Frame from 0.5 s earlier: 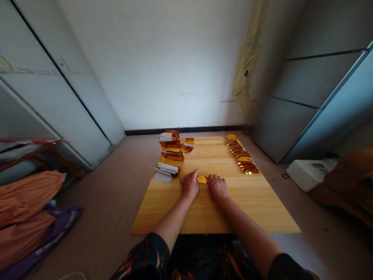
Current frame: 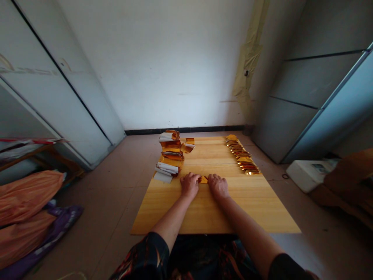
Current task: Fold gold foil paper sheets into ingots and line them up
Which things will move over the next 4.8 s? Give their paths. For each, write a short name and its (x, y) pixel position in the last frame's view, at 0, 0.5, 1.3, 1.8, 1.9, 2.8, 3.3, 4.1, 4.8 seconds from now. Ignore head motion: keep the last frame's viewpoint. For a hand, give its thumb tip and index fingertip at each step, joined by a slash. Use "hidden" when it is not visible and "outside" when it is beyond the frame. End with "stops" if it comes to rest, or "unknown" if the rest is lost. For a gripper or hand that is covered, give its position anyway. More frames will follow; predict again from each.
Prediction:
right hand: (209, 178)/(210, 181) (212, 179)/(213, 180) (207, 179)/(205, 179) (199, 182)/(205, 176) (202, 183)/(206, 178) (208, 181)/(204, 181) (206, 180)/(205, 183) (207, 181)/(206, 183) (210, 180)/(209, 182)

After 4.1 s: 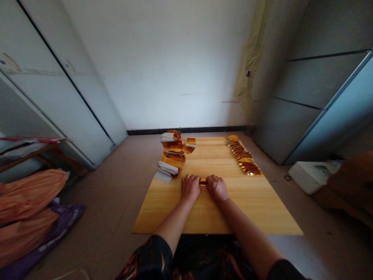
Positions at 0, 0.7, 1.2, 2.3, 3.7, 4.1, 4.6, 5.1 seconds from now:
folded gold foil ingot: (203, 181) (205, 180) (207, 181) (207, 179) (241, 180) (260, 181) (256, 177) (256, 177)
right hand: (209, 182)/(208, 183) (211, 181)/(210, 182) (213, 182)/(212, 180) (214, 178)/(212, 179) (250, 182)/(248, 184) (270, 183)/(268, 184) (266, 178)/(264, 179) (264, 179)/(264, 178)

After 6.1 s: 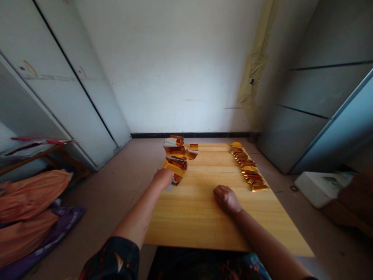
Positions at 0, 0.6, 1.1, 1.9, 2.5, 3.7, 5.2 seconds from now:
white-backed gold foil sheet: hidden (172, 173) (200, 174) (210, 201) (211, 201) (210, 187) (206, 189)
left hand: (170, 178)/(172, 180) (171, 171)/(171, 173) (189, 169)/(188, 171) (198, 208)/(203, 200) (203, 205)/(206, 206) (201, 188)/(203, 187) (198, 192)/(200, 182)
right hand: (216, 192)/(216, 196) (216, 192)/(216, 196) (202, 189)/(195, 186) (210, 185)/(207, 185) (210, 185)/(208, 187) (214, 191)/(213, 177) (211, 186)/(208, 176)

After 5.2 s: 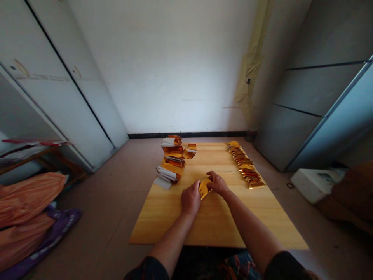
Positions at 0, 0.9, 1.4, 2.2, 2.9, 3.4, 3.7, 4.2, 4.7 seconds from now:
left hand: (197, 191)/(199, 181) (195, 190)/(195, 180) (196, 190)/(197, 183) (198, 190)/(199, 192) (199, 192)/(200, 188) (197, 194)/(200, 187) (194, 194)/(200, 187) (195, 198)/(200, 187) (197, 196)/(199, 188)
right hand: (209, 185)/(206, 175) (207, 179)/(205, 179) (206, 179)/(206, 179) (211, 185)/(208, 185) (203, 193)/(207, 189) (208, 194)/(209, 189) (215, 192)/(211, 188) (215, 196)/(208, 184) (209, 192)/(207, 195)

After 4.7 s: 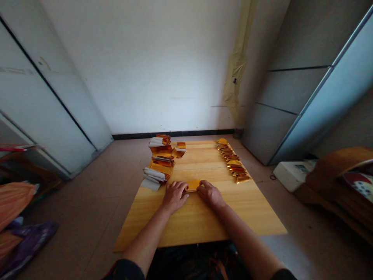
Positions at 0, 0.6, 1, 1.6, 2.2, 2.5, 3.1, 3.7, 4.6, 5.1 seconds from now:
left hand: (187, 194)/(189, 187) (188, 186)/(190, 185) (188, 186)/(189, 180) (189, 186)/(191, 186) (190, 188)/(192, 186) (189, 188)/(192, 186) (183, 190)/(188, 184) (184, 192)/(188, 191) (186, 189)/(187, 189) (186, 185)/(185, 186)
right hand: (199, 190)/(198, 193) (203, 182)/(202, 186) (203, 182)/(203, 184) (203, 182)/(203, 183) (195, 185)/(201, 182) (201, 187)/(203, 184) (205, 186)/(203, 185) (207, 191)/(200, 183) (199, 187)/(199, 191) (200, 183)/(200, 185)

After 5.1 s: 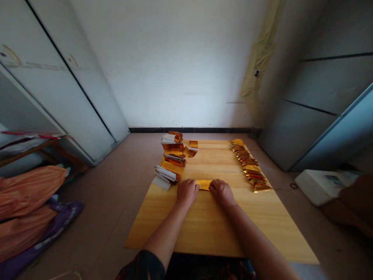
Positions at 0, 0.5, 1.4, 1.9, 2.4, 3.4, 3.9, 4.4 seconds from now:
left hand: (197, 185)/(195, 186) (198, 184)/(195, 185) (199, 190)/(201, 192) (201, 195)/(203, 190) (200, 196)/(203, 190) (200, 193)/(203, 190) (200, 189)/(201, 186) (201, 191)/(202, 194)
right hand: (212, 185)/(211, 188) (212, 186)/(211, 188) (215, 187)/(212, 189) (205, 188)/(212, 187) (219, 188)/(216, 186) (218, 186)/(215, 182) (214, 187)/(214, 177) (215, 190)/(214, 181)

